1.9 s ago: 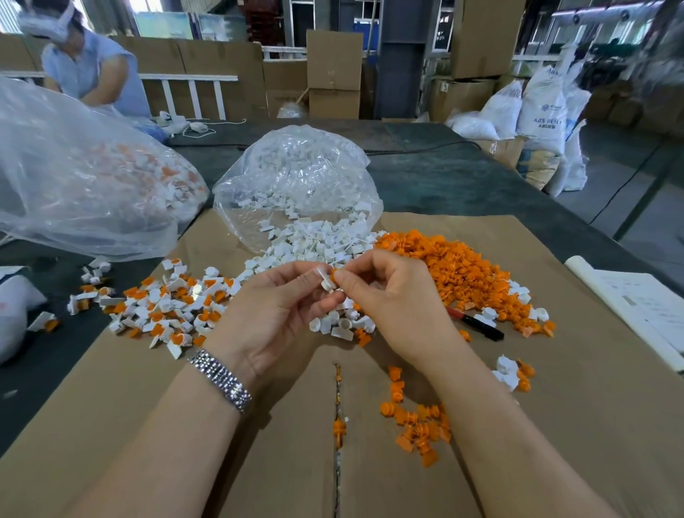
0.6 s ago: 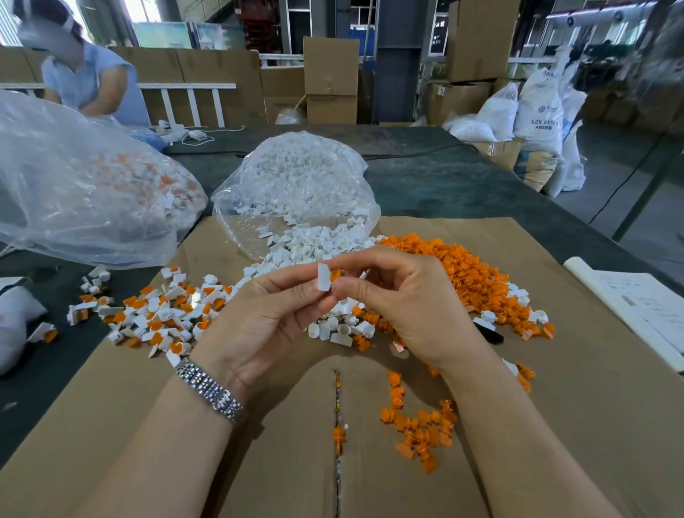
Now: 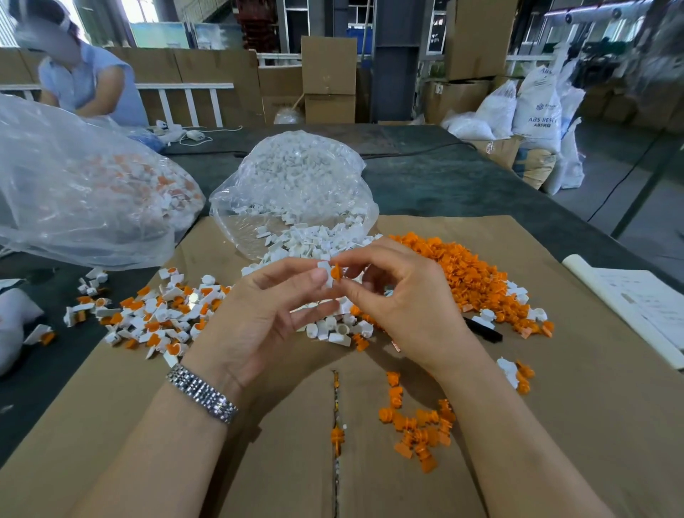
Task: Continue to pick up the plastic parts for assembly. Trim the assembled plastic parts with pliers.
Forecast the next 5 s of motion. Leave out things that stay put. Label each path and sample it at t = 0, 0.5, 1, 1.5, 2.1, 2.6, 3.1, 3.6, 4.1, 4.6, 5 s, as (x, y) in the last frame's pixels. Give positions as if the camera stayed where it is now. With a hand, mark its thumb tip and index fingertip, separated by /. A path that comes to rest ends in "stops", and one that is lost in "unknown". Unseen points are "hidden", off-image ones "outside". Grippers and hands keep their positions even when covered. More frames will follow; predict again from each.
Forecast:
pliers with red and black handles: (477, 327) (477, 327) (416, 330) (419, 318) (364, 317) (348, 313) (345, 309) (348, 328) (422, 285) (506, 327) (506, 327)
small white plastic part: (324, 272) (318, 277) (311, 275) (310, 274) (298, 263) (296, 266) (295, 266) (294, 266) hidden hidden hidden
small orange plastic part: (336, 273) (326, 280) (322, 280) (320, 278) (308, 265) (305, 268) (304, 268) (304, 268) hidden hidden hidden
left hand: (328, 276)/(329, 267) (322, 285)/(321, 283) (318, 281)/(317, 275) (315, 278)/(317, 274) (304, 264)/(305, 262) (303, 269)/(299, 269) (301, 272)/(297, 271) (296, 269)/(296, 269) (285, 287)/(286, 279) (359, 334)/(349, 318) (337, 339)/(346, 324)
right hand: (340, 282)/(334, 262) (328, 289)/(327, 269) (387, 289)/(410, 272) (397, 335)/(434, 316) (351, 306)/(362, 323) (325, 302)/(350, 334) (319, 302)/(346, 333) (314, 294)/(345, 335) (401, 298)/(430, 291) (362, 308)/(377, 303) (353, 334)/(356, 325)

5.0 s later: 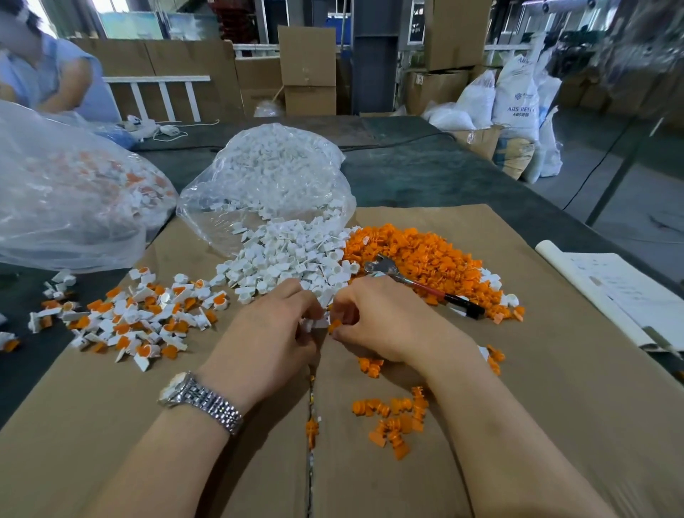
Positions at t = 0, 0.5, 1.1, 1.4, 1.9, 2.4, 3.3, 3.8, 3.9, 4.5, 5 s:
pliers with red and black handles: (427, 289) (427, 289) (427, 289) (427, 289) (427, 289) (427, 289) (427, 289) (427, 289) (399, 305) (408, 265) (346, 252)
small white plastic part: (310, 324) (312, 282) (313, 278) (318, 280) (309, 277) (309, 282) (307, 282) (300, 277) (297, 276) (288, 270) (299, 272)
small orange plastic part: (335, 326) (327, 270) (320, 274) (324, 273) (319, 273) (317, 277) (317, 282) (311, 278) (307, 277) (298, 271) (310, 273)
left hand: (312, 333)/(320, 317) (304, 292)/(314, 279) (309, 287)/(311, 271) (315, 291)/(313, 267) (308, 291)/(316, 268) (306, 279)/(309, 277) (312, 289)/(312, 283) (309, 286)/(302, 277) (306, 283)/(301, 274) (299, 276)/(290, 270) (305, 281)/(297, 278)
right hand: (328, 326)/(332, 317) (337, 267)/(331, 262) (324, 271)/(326, 273) (320, 274)/(327, 278) (323, 279)/(318, 263) (321, 284)/(318, 268) (323, 284)/(322, 278) (352, 258)/(348, 258) (373, 270)/(385, 258) (389, 268)/(401, 279) (307, 271)/(326, 261)

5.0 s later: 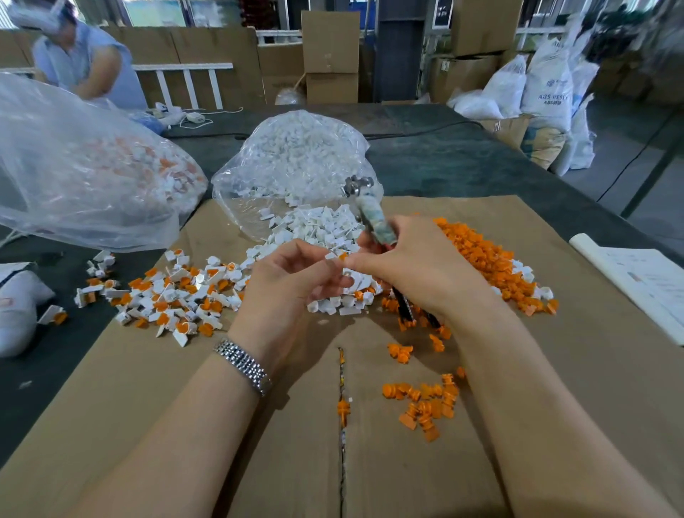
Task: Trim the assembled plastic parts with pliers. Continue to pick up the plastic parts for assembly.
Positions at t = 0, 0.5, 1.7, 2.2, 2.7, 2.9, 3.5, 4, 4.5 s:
pliers with red and black handles: (383, 237) (372, 234) (358, 282) (399, 253) (432, 264) (426, 265) (481, 287) stops
small white plastic part: (332, 256) (336, 261) (308, 250) (267, 251) hidden hidden hidden hidden hidden
small orange plastic part: (343, 257) (346, 261) (317, 247) (273, 253) hidden hidden hidden hidden hidden
small white plastic part: hidden hidden hidden hidden hidden (299, 300) (318, 272) (338, 279) (344, 272)
small orange plastic part: hidden hidden hidden hidden hidden hidden (403, 324) (380, 261) (348, 257)
left hand: (338, 265)/(331, 262) (339, 270)/(333, 271) (315, 258)/(309, 255) (263, 250)/(266, 252) (311, 293)/(298, 289) (307, 299)/(303, 297) (312, 274)/(314, 268) (341, 286)/(340, 270) (333, 272)/(352, 255)
right hand: (342, 255)/(359, 247) (351, 255)/(359, 238) (318, 267)/(361, 303) (357, 231)/(387, 271) (406, 269)/(440, 265) (400, 269)/(437, 263) (401, 329)/(392, 318) (376, 259)/(381, 262) (362, 253)/(358, 258)

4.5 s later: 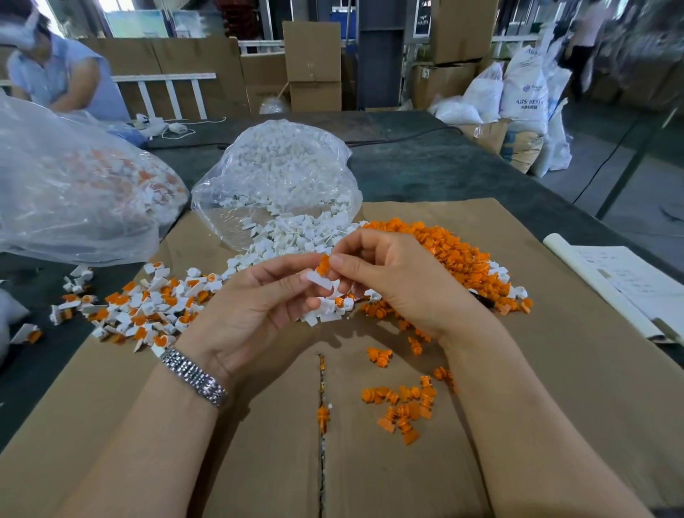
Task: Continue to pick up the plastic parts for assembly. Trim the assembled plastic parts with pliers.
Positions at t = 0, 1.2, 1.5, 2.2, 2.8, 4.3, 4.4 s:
pliers with red and black handles: (481, 299) (481, 299) (481, 299) (481, 299) (481, 299) (343, 305) (344, 306)
small white plastic part: (320, 280) (314, 276) (314, 273) (310, 269) (308, 277) (280, 257) (281, 257)
small orange plastic part: (323, 265) (325, 271) (328, 270) (317, 273) (316, 276) (288, 255) (288, 256)
left hand: (309, 280)/(326, 263) (316, 284)/(322, 267) (311, 280)/(322, 259) (311, 275)/(308, 275) (310, 281)/(309, 283) (285, 253)/(283, 256) (284, 254)/(283, 258)
right hand: (336, 260)/(332, 265) (332, 281)/(323, 261) (327, 285)/(326, 252) (319, 280)/(315, 258) (317, 286)/(314, 268) (311, 288)/(335, 309) (311, 287)/(335, 309)

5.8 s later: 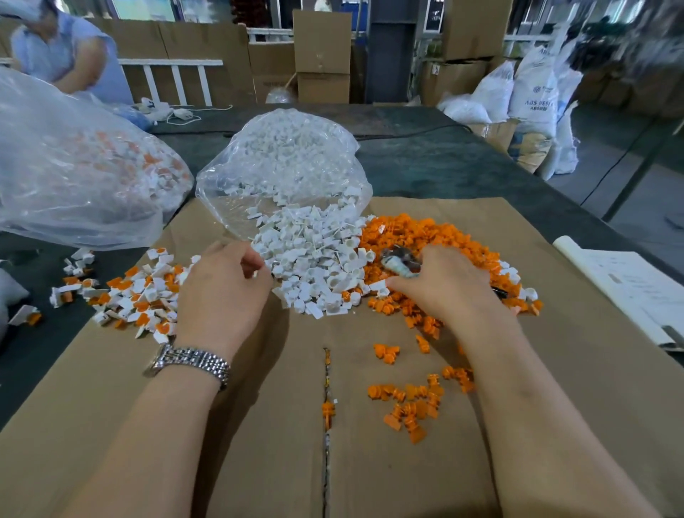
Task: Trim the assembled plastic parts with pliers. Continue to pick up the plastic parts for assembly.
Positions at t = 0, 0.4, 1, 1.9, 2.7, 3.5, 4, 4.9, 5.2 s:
pliers with red and black handles: (408, 267) (401, 265) (425, 272) (481, 288) (481, 288) (481, 288) (481, 288) (424, 282) (413, 281)
small white plastic part: hidden (330, 307) (332, 305) (330, 259) (332, 251) (320, 253) (324, 255) (315, 259) (309, 254)
small orange plastic part: hidden hidden (372, 301) (337, 248) (341, 252) (333, 249) (337, 254) (325, 258) (319, 253)
left hand: (262, 264)/(262, 268) (336, 301)/(324, 295) (337, 296)/(332, 292) (330, 274)/(334, 249) (340, 268)/(329, 256) (324, 266)/(330, 248) (325, 258)/(328, 262) (320, 262)/(321, 265) (316, 257)/(318, 261)
right hand: (383, 276)/(418, 273) (373, 284)/(402, 272) (372, 300)/(376, 295) (347, 247)/(345, 247) (343, 251)/(343, 255) (333, 268)/(335, 234) (335, 265)/(334, 246) (354, 258)/(351, 228) (394, 286)/(423, 274)

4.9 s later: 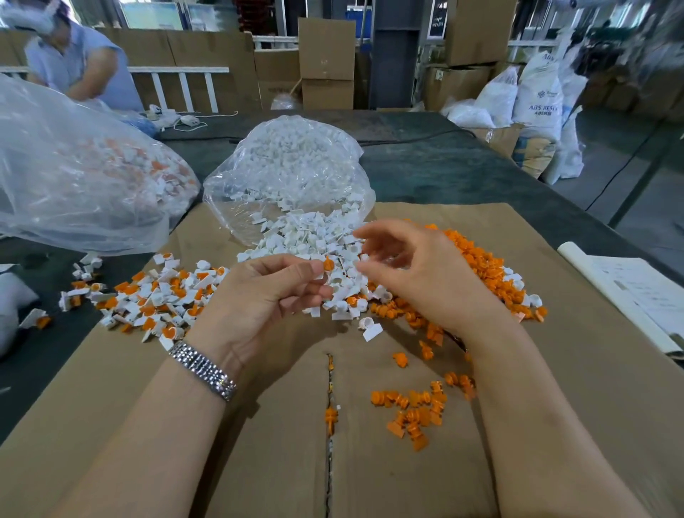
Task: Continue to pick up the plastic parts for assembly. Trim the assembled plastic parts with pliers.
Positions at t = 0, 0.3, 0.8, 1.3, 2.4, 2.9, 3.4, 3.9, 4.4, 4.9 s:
pliers with red and black handles: (427, 289) (416, 287) (384, 272) (353, 294) (399, 251) (403, 279) (391, 265) (391, 265) hidden hidden
small white plastic part: (318, 265) (313, 260) (299, 244) (297, 247) hidden hidden hidden hidden hidden hidden
small orange plastic part: (328, 264) (322, 259) (307, 242) (304, 244) hidden hidden hidden hidden hidden hidden
small white plastic part: (372, 331) (372, 331) (372, 331) (372, 331) (372, 331) (372, 331) (370, 320) (350, 281) (344, 280) (348, 292)
small orange plastic part: hidden hidden hidden hidden hidden hidden (393, 313) (362, 262) (343, 270) (351, 284)
left hand: (323, 269)/(325, 271) (319, 264)/(321, 267) (302, 245)/(308, 248) (299, 248)/(299, 255) (245, 265)/(236, 277) (355, 313)/(366, 296) (364, 321)/(362, 311) (344, 286)/(356, 277) (336, 276)/(349, 274) (346, 298)/(343, 286)
right hand: (357, 264)/(354, 235) (397, 292)/(426, 280) (370, 280)/(373, 298) (329, 282)/(338, 311) (374, 260)/(399, 271) (380, 290)/(408, 270) (388, 308)/(381, 301) (370, 258)/(356, 252) (349, 267)/(349, 266) (352, 284)/(352, 288)

